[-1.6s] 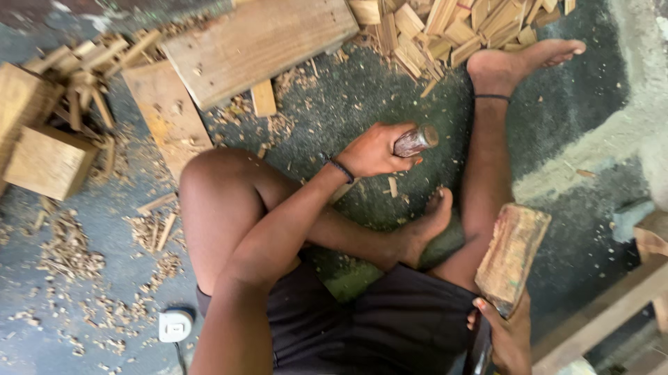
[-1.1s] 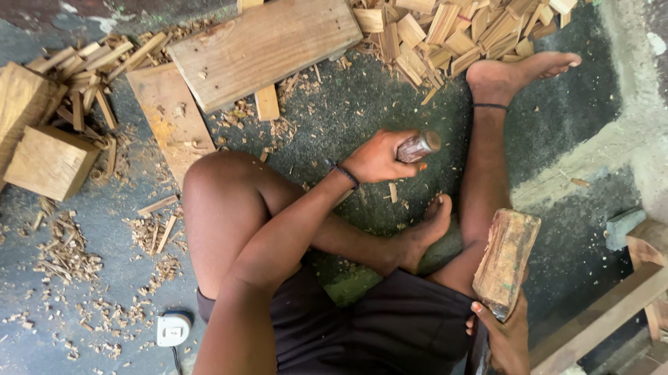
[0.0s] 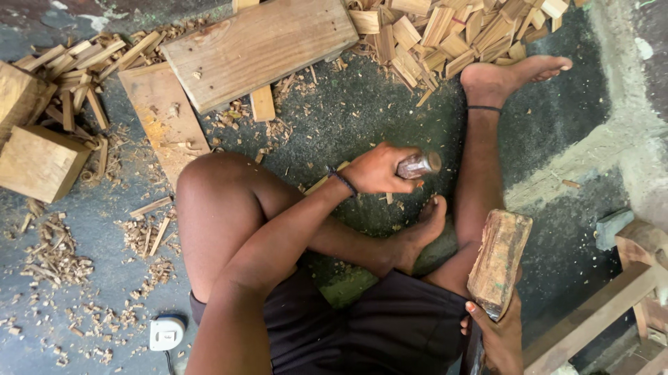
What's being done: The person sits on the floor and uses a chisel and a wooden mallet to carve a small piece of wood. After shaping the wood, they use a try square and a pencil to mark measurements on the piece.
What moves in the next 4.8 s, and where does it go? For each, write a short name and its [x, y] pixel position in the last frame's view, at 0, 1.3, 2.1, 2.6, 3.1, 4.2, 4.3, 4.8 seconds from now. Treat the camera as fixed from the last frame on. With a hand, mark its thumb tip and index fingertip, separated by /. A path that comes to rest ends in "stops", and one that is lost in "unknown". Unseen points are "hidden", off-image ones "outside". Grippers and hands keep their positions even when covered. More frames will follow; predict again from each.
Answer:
chisel with metal-capped handle: [415, 166] [425, 145] [420, 144] [423, 148] [429, 166] [426, 148] [429, 153] [426, 154]
wooden mallet: [498, 269] [586, 144] [597, 126] [568, 129] [470, 151] [466, 127] [469, 136] [466, 141]
left hand: [417, 185]/[418, 169] [426, 165]/[424, 145] [422, 164]/[420, 143] [423, 169]/[424, 150] [428, 179]/[426, 163] [429, 165]/[428, 146] stops
right hand: [472, 302]/[502, 282] [545, 196]/[566, 179] [500, 107]/[531, 92] [546, 85]/[568, 73] [469, 196]/[484, 150] [471, 176]/[486, 140] [474, 185]/[487, 132] [478, 191]/[485, 160]

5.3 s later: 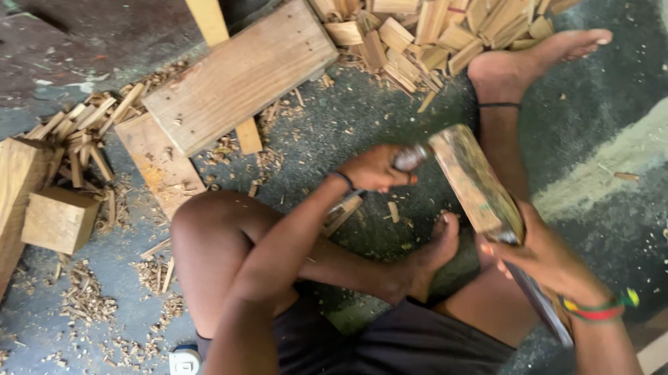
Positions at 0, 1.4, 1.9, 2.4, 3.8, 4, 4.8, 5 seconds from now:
chisel with metal-capped handle: [408, 158] [360, 195] [313, 286] [351, 246] [412, 181] [416, 188] [404, 153] [408, 154]
wooden mallet: [480, 193] [539, 330] [534, 320] [535, 319] [653, 288] [618, 220] [612, 254] [620, 217]
left hand: [421, 182]/[420, 168] [368, 217]/[374, 204] [337, 303]/[328, 277] [369, 258]/[363, 239] [415, 205]/[412, 178] [415, 207]/[414, 178] [411, 172]/[407, 147] [416, 175]/[413, 147]
right hand: [487, 248]/[499, 213] [506, 370]/[521, 346] [504, 367]/[521, 336] [505, 365]/[515, 339] [577, 40]/[600, 47] [474, 123]/[566, 80] [553, 275]/[594, 263] [565, 233]/[579, 234]

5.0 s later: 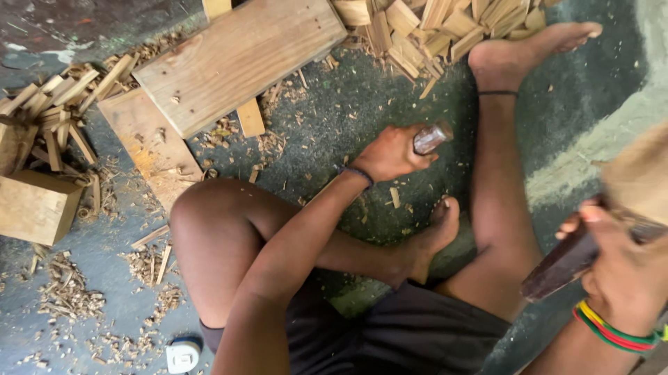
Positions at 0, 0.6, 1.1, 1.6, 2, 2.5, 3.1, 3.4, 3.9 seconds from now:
chisel with metal-capped handle: [429, 139] [428, 123] [429, 172] [424, 165] [434, 157] [399, 132] [399, 139] [411, 150] [438, 168]
wooden mallet: [634, 193] [503, 165] [536, 232] [569, 270] [645, 217] [478, 231] [527, 260] [655, 283] [514, 164]
left hand: [438, 158]/[433, 132] [435, 144]/[420, 122] [432, 191]/[433, 167] [427, 189]/[426, 163] [434, 181]/[431, 158] [418, 150]/[415, 142] [413, 164]/[409, 146] [419, 172]/[418, 149] [438, 186]/[440, 160]
right hand: [584, 209]/[594, 210] [481, 220]/[513, 169] [501, 277]/[532, 247] [522, 309]/[560, 285] [574, 254]/[627, 241] [465, 276]/[500, 241] [491, 298]/[526, 270] [547, 297]/[589, 279] [505, 249]/[550, 204]

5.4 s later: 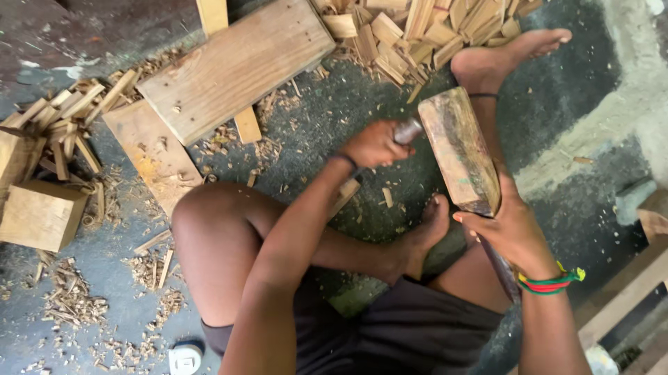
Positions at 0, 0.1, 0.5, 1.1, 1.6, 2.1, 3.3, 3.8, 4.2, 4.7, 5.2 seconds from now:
chisel with metal-capped handle: [406, 131] [394, 135] [426, 179] [364, 157] [383, 167] [403, 156] [405, 164] [411, 154] [398, 139] [393, 148] [390, 140]
wooden mallet: [462, 161] [461, 189] [530, 310] [548, 306] [524, 290] [607, 288] [557, 172] [575, 205] [466, 153] [441, 135] [444, 157]
left hand: [406, 156]/[405, 146] [402, 156]/[403, 149] [419, 189]/[416, 172] [388, 168]/[376, 163] [387, 185]/[392, 164] [403, 176]/[405, 151] [407, 183]/[410, 161] [409, 168]/[413, 145] [398, 159]/[398, 143] [393, 157]/[392, 139] [397, 161]/[391, 145]
right hand: [454, 217]/[484, 164] [463, 237]/[491, 187] [489, 335]/[532, 308] [555, 73]/[582, 70] [537, 15]/[574, 27] [545, 41]/[538, 39] [515, 231]/[549, 206] [555, 222]/[561, 209] [462, 207]/[501, 159] [444, 182]/[473, 129] [445, 210]/[475, 170]

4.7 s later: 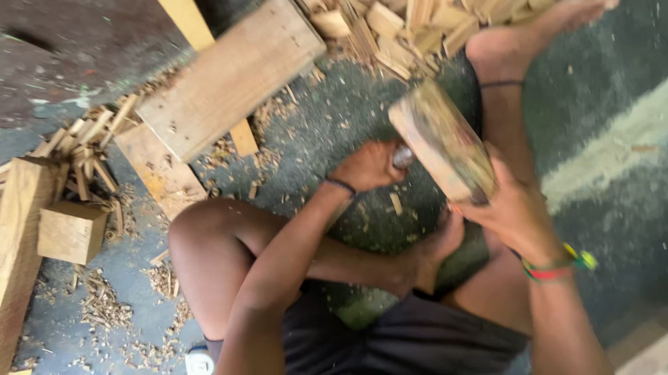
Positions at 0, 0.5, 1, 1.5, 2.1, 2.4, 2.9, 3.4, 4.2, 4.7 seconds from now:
chisel with metal-capped handle: [402, 157] [391, 153] [314, 162] [351, 189] [371, 174] [375, 171] [387, 198] [348, 123] [353, 187] [389, 136]
wooden mallet: [447, 148] [456, 169] [548, 310] [542, 315] outside [585, 333] [445, 219] [459, 236] [424, 224] [398, 229]
left hand: [401, 168]/[400, 147] [399, 177]/[393, 157] [345, 175]/[338, 166] [363, 207]/[366, 182] [376, 207]/[381, 182] [378, 203]/[381, 181] [386, 224]/[390, 195] [367, 143]/[354, 121] [364, 215]/[363, 189] [394, 164]/[393, 139]
right hand: [450, 201]/[485, 140] [456, 230]/[494, 183] [510, 342]/[570, 321] [501, 342]/[580, 334] [577, 39]/[554, 25] outside/[593, 1] [437, 281]/[480, 243] [442, 284]/[453, 272] [412, 266]/[437, 228] [389, 270]/[428, 220]

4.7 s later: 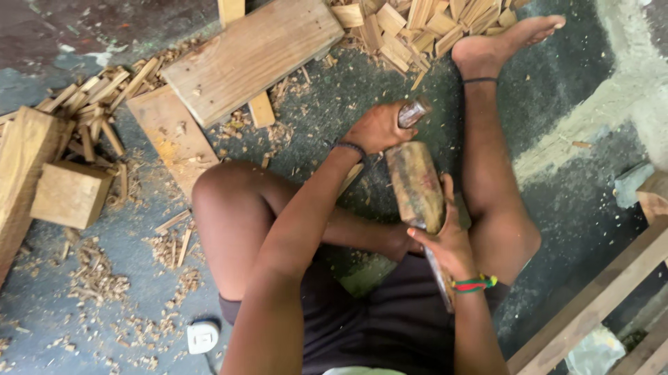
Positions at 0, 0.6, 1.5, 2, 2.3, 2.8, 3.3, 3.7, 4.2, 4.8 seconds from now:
chisel with metal-capped handle: [411, 114] [404, 106] [374, 124] [380, 168] [385, 161] [383, 150] [375, 131] [370, 137] [376, 142] [366, 189]
wooden mallet: [417, 195] [443, 194] [431, 192] [641, 262] [627, 274] [437, 188] [636, 314] [638, 320] [664, 369] [667, 337]
left hand: [416, 137]/[413, 117] [412, 124]/[400, 114] [385, 149]/[385, 130] [385, 189]/[385, 163] [391, 180]/[387, 155] [389, 168]/[394, 150] [387, 149]/[382, 134] [386, 158]/[380, 141] [392, 163]/[386, 142] [379, 211]/[386, 178]
right hand: [409, 233]/[444, 185] [438, 233]/[455, 203] [423, 232]/[442, 208] [526, 248]/[623, 218] [451, 162]/[496, 106] [428, 249]/[458, 206] [573, 361]/[532, 301] [594, 357]/[581, 295] outside/[642, 351] [458, 221]/[516, 192]

